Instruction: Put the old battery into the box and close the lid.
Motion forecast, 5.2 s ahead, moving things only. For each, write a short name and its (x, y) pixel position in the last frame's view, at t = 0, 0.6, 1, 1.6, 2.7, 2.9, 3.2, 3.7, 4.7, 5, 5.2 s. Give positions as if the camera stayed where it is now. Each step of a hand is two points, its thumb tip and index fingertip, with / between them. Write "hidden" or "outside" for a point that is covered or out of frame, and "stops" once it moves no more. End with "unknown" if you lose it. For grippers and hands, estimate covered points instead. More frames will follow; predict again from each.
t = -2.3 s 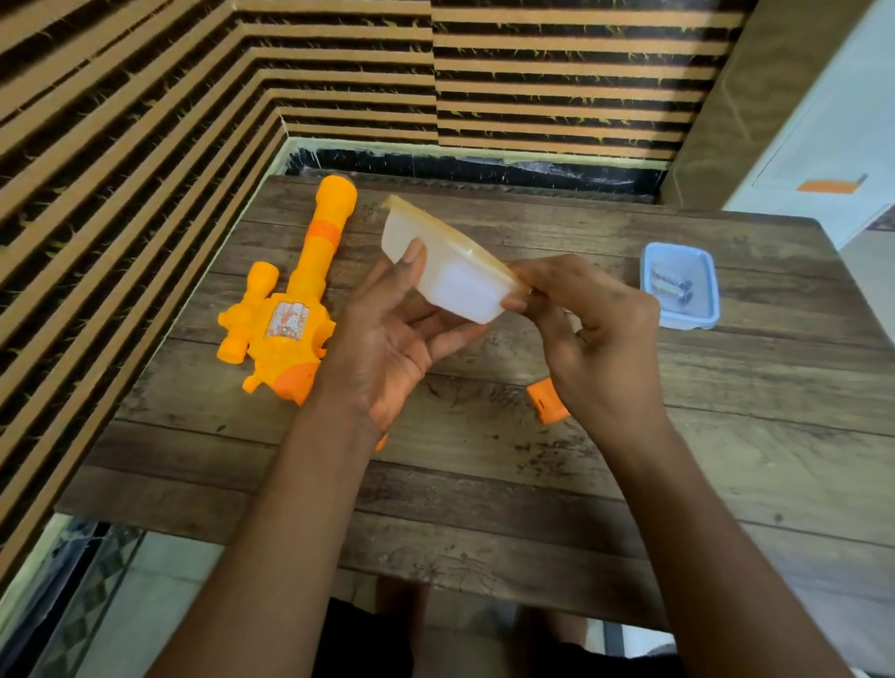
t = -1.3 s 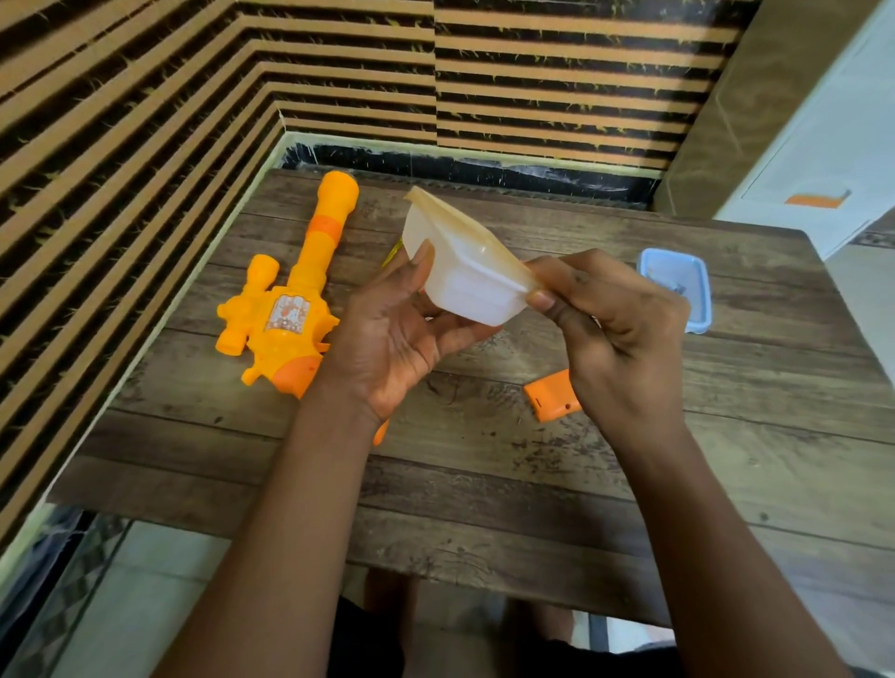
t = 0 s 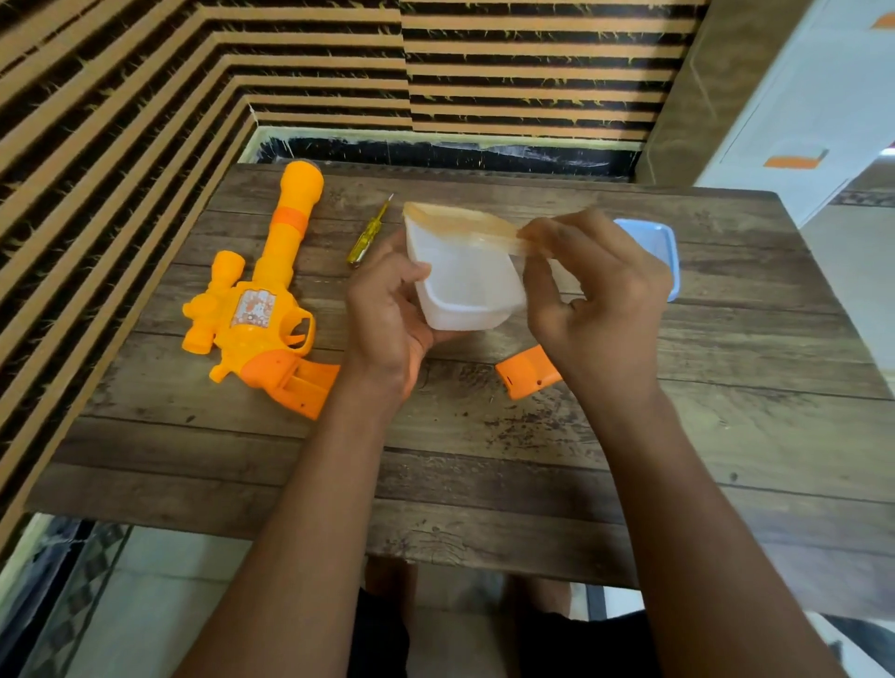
larger white plastic box: (466, 284) (478, 283) (491, 286) (487, 281) (478, 288) (478, 288) (478, 288) (478, 288) (504, 279) stops
translucent tan lid: (466, 226) (529, 193) (540, 197) (542, 214) (423, 188) (416, 190) (404, 196) (407, 206) (441, 208) stops
bunch of old AA batteries: hidden hidden (389, 291) (389, 291) (399, 278) (409, 287) (425, 302) (429, 302) (442, 290) (447, 240) (491, 297)
left hand: (423, 268)/(443, 232) (434, 263)/(446, 247) (450, 268)/(460, 264) (510, 314)/(453, 234) (409, 321)/(429, 258) (400, 312)/(421, 259) (400, 313)/(416, 263) (406, 318)/(414, 275) (424, 308)/(426, 280) (434, 263)/(436, 244) (460, 293)/(485, 269)
right hand: (554, 249)/(537, 233) (613, 222)/(601, 207) (599, 239)/(585, 233) (596, 243)/(586, 233) (445, 196)/(442, 173) (449, 204)/(443, 179) (444, 221)/(436, 201) (429, 221)/(437, 218) (548, 291)/(546, 257) (536, 286)/(545, 254) (538, 291)/(535, 276)

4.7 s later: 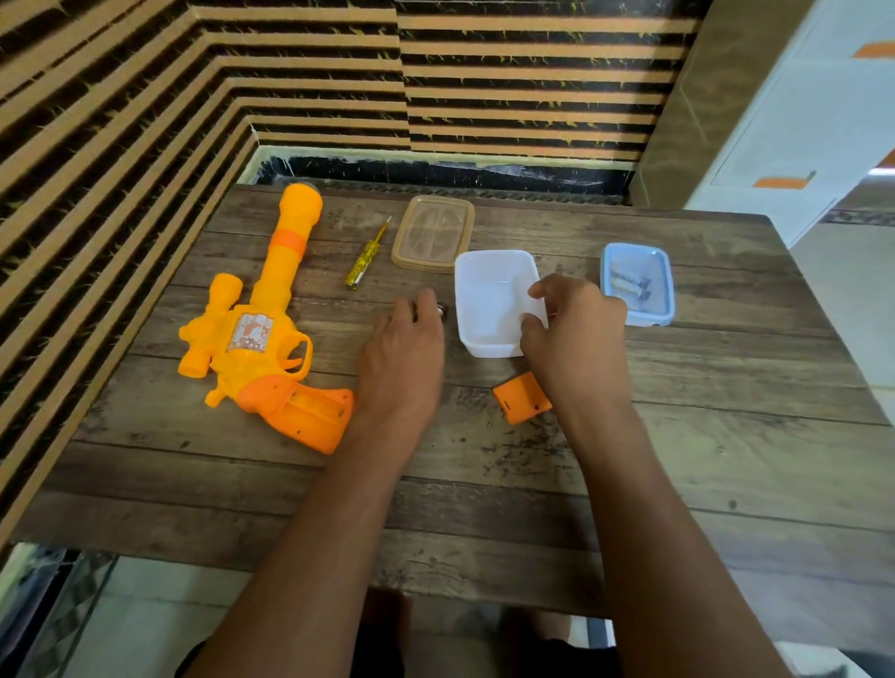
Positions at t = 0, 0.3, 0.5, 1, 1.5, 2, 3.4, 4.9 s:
larger white plastic box: (498, 302) (488, 302) (495, 301) (479, 311) (478, 312) (484, 318) (403, 339) (425, 335)
translucent tan lid: (434, 232) (434, 232) (434, 232) (434, 232) (434, 232) (434, 232) (434, 232) (465, 257)
bunch of old AA batteries: (438, 312) (448, 264) (494, 318) (502, 325) (511, 333) (406, 348) stops
left hand: (420, 330)/(421, 302) (429, 286)/(431, 268) (455, 315)/(480, 292) (499, 308)/(512, 281) (473, 309)/(499, 269) (449, 303)/(452, 275) (358, 313)/(355, 282) (367, 311)/(372, 279)
right hand: (542, 313)/(540, 279) (530, 308)/(538, 277) (531, 313)/(529, 299) (530, 317)/(517, 302) (517, 316)/(519, 302) (523, 321)/(520, 309) (480, 289)/(471, 281) (436, 285)/(502, 243)

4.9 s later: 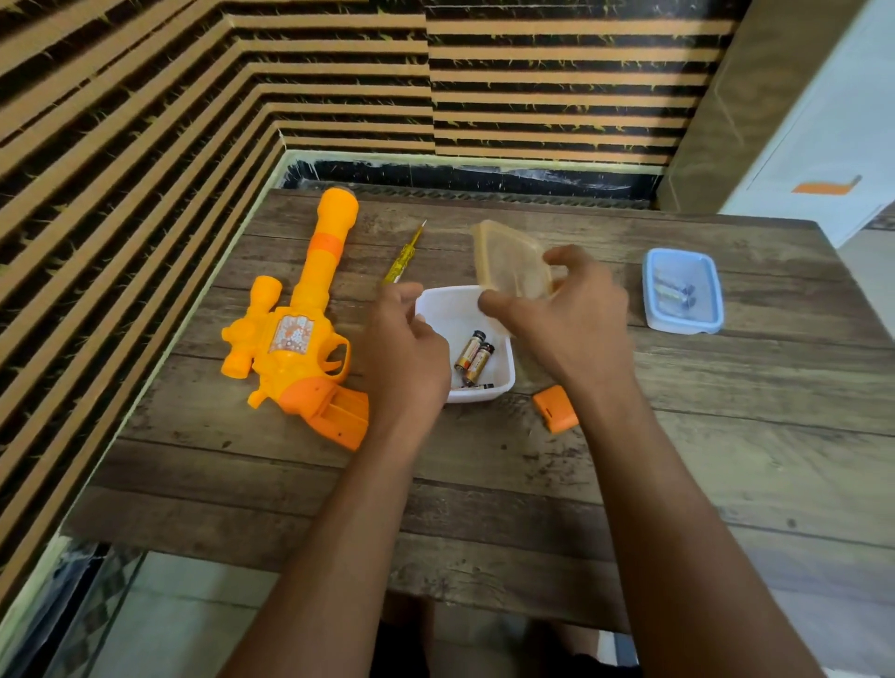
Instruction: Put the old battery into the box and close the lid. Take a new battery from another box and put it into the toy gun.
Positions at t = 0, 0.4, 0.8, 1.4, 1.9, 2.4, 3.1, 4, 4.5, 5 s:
larger white plastic box: (467, 343) (473, 351) (483, 350) (500, 330) (538, 329) (511, 322) (538, 273) (544, 267) stops
translucent tan lid: (512, 264) (498, 327) (484, 339) (498, 321) (535, 323) (510, 315) (538, 262) (544, 257) stops
smaller white plastic box: (682, 295) (682, 295) (682, 295) (682, 295) (682, 295) (682, 295) (682, 295) (680, 283) (643, 244) (484, 271)
translucent blue lid: (682, 288) (682, 288) (682, 288) (682, 288) (682, 288) (682, 288) (682, 288) (680, 276) (656, 235) (492, 251)
bunch of old AA batteries: (474, 361) (474, 361) (495, 356) (514, 336) (539, 350) (514, 346) (529, 284) (519, 283) (519, 283) hidden
left hand: (409, 317)/(413, 285) (428, 313)/(426, 287) (450, 304)/(452, 297) (444, 261)/(465, 302) (475, 265)/(496, 310) (443, 265)/(474, 294) (527, 319)/(508, 277) (509, 319)/(505, 271) (493, 283)/(478, 249) (466, 262)/(458, 244)
right hand: (483, 292)/(547, 249) (464, 354)/(524, 306) (512, 323)/(520, 319) (534, 284)/(534, 304) (589, 238)/(572, 337) (513, 274)/(539, 332) (572, 274)/(569, 282) (611, 320)/(651, 284) (641, 253)/(652, 235) (524, 274)/(511, 262)

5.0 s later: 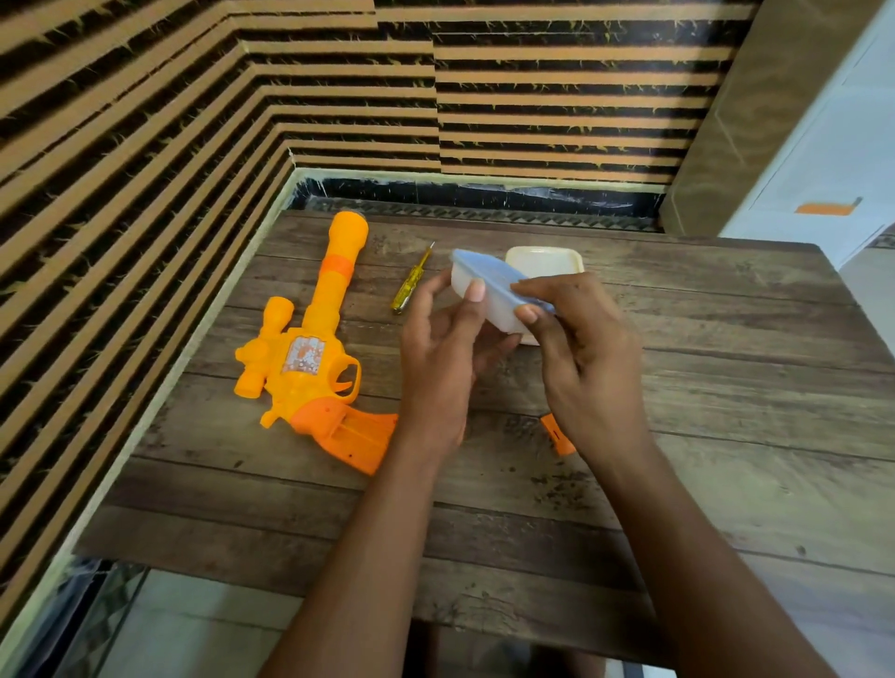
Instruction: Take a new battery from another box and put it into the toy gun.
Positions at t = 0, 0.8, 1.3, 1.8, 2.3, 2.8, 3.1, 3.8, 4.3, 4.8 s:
smaller white plastic box: (495, 298) (495, 298) (499, 292) (499, 292) (502, 305) (515, 322) (511, 317) (514, 318) (679, 372) (679, 322)
translucent blue lid: (502, 278) (501, 273) (504, 273) (499, 267) (508, 271) (567, 251) (623, 248) (621, 301) stops
left hand: (476, 288)/(469, 270) (502, 294)/(470, 266) (493, 289)/(484, 263) (490, 290)/(489, 268) (486, 299)/(491, 272) (488, 317)/(501, 289) (485, 307)/(495, 292) (490, 304)/(501, 292) (717, 341)/(661, 332) (652, 288)/(656, 301)
right hand: (534, 301)/(521, 288) (552, 294)/(540, 310) (581, 355)/(550, 282) (585, 317)/(553, 280) (608, 289)/(568, 273) (630, 269)/(620, 260) (675, 281)/(667, 267) (645, 339)/(639, 298) (699, 337)/(652, 324) (770, 359)/(751, 357)

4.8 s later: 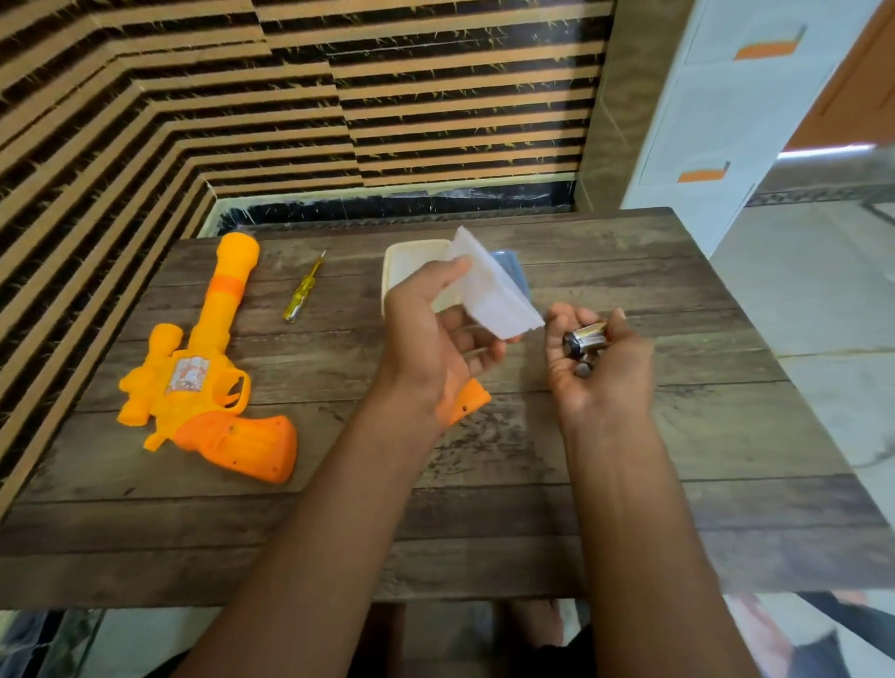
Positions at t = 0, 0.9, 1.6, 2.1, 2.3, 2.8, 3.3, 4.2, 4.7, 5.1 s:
smaller white plastic box: (494, 287) (531, 352) (519, 352) stops
new AA battery: (585, 333) (583, 305) (360, 357) (338, 375) (329, 382) (308, 400) (313, 417) (290, 393) (282, 381) (284, 375)
new AA battery: (587, 345) hidden (380, 382) (356, 389) (347, 391) (325, 397) (348, 389) (386, 375) (363, 370) (350, 333)
new AA battery: (585, 366) hidden (385, 402) hidden hidden hidden hidden (397, 402) (393, 399) (386, 391)
orange and yellow toy gun: (189, 375) (189, 375) (189, 375) (187, 375) (194, 374) (201, 361) (209, 354) (215, 353) (209, 347) (214, 344)
left hand: (465, 260)/(485, 272) (491, 307)/(475, 321) (238, 348)/(243, 351) (237, 387)/(146, 363) (237, 386)/(129, 386) (239, 364)/(146, 372) (243, 361)/(151, 369) (241, 350)/(214, 377) (228, 341)/(195, 374) (232, 340)/(213, 373)
right hand: (606, 311)/(583, 310) (594, 269)/(590, 301) (378, 315)/(358, 343) (302, 358)/(284, 350) (283, 368)/(283, 378) (270, 404)/(283, 410) (265, 418)/(284, 418) (368, 358)/(350, 356) (356, 367)/(335, 360) (333, 332)/(328, 338)

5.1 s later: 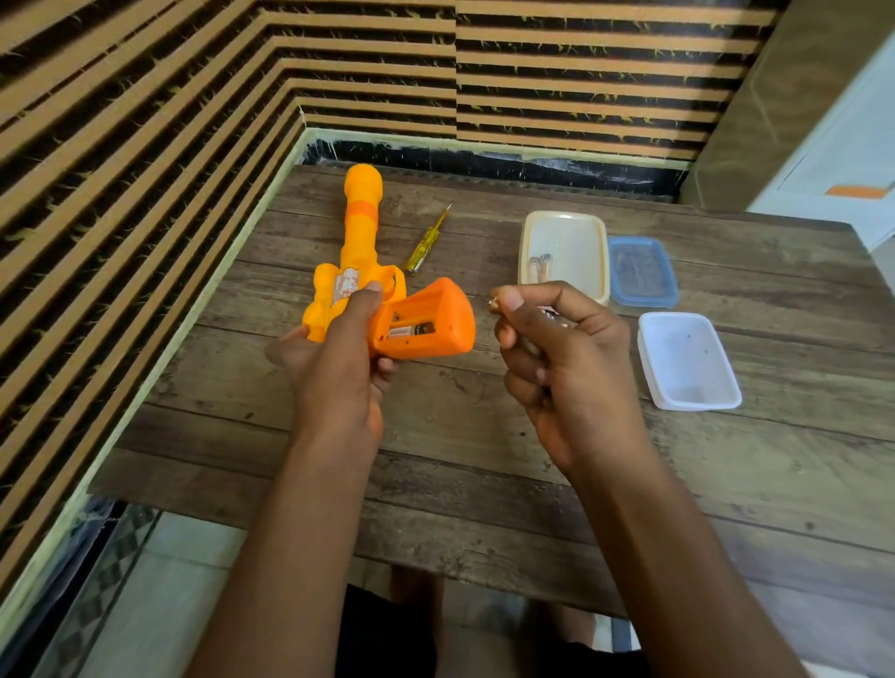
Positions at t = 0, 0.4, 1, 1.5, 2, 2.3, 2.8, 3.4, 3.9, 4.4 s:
new AA battery: (524, 306) (483, 325) (439, 353) (441, 358) (441, 356) (442, 356) (450, 370) (450, 363) (455, 366) (459, 369)
new AA battery: (535, 374) (534, 364) (533, 347) (534, 357) (535, 365) (518, 347) (457, 332) (454, 334) (452, 342) (450, 350)
orange and yellow toy gun: (347, 284) (353, 287) (361, 286) (361, 289) (356, 287) (357, 288) (367, 291) (370, 288) stops
left hand: (376, 285)/(338, 313) (388, 285)/(311, 304) (395, 289)/(307, 296) (399, 293)/(308, 298) (393, 292)/(302, 299) (393, 293)/(305, 302) (414, 299)/(311, 295) (403, 306)/(387, 310) (408, 304)/(394, 317) (407, 308)/(395, 317)
right hand: (506, 302)/(498, 307) (490, 303)/(499, 320) (453, 338)/(468, 334) (454, 357)/(493, 379) (528, 354)/(508, 316) (509, 318)/(514, 307) (464, 329)/(464, 309) (457, 337)/(451, 322) (442, 329)/(442, 327) (456, 348)/(447, 334)

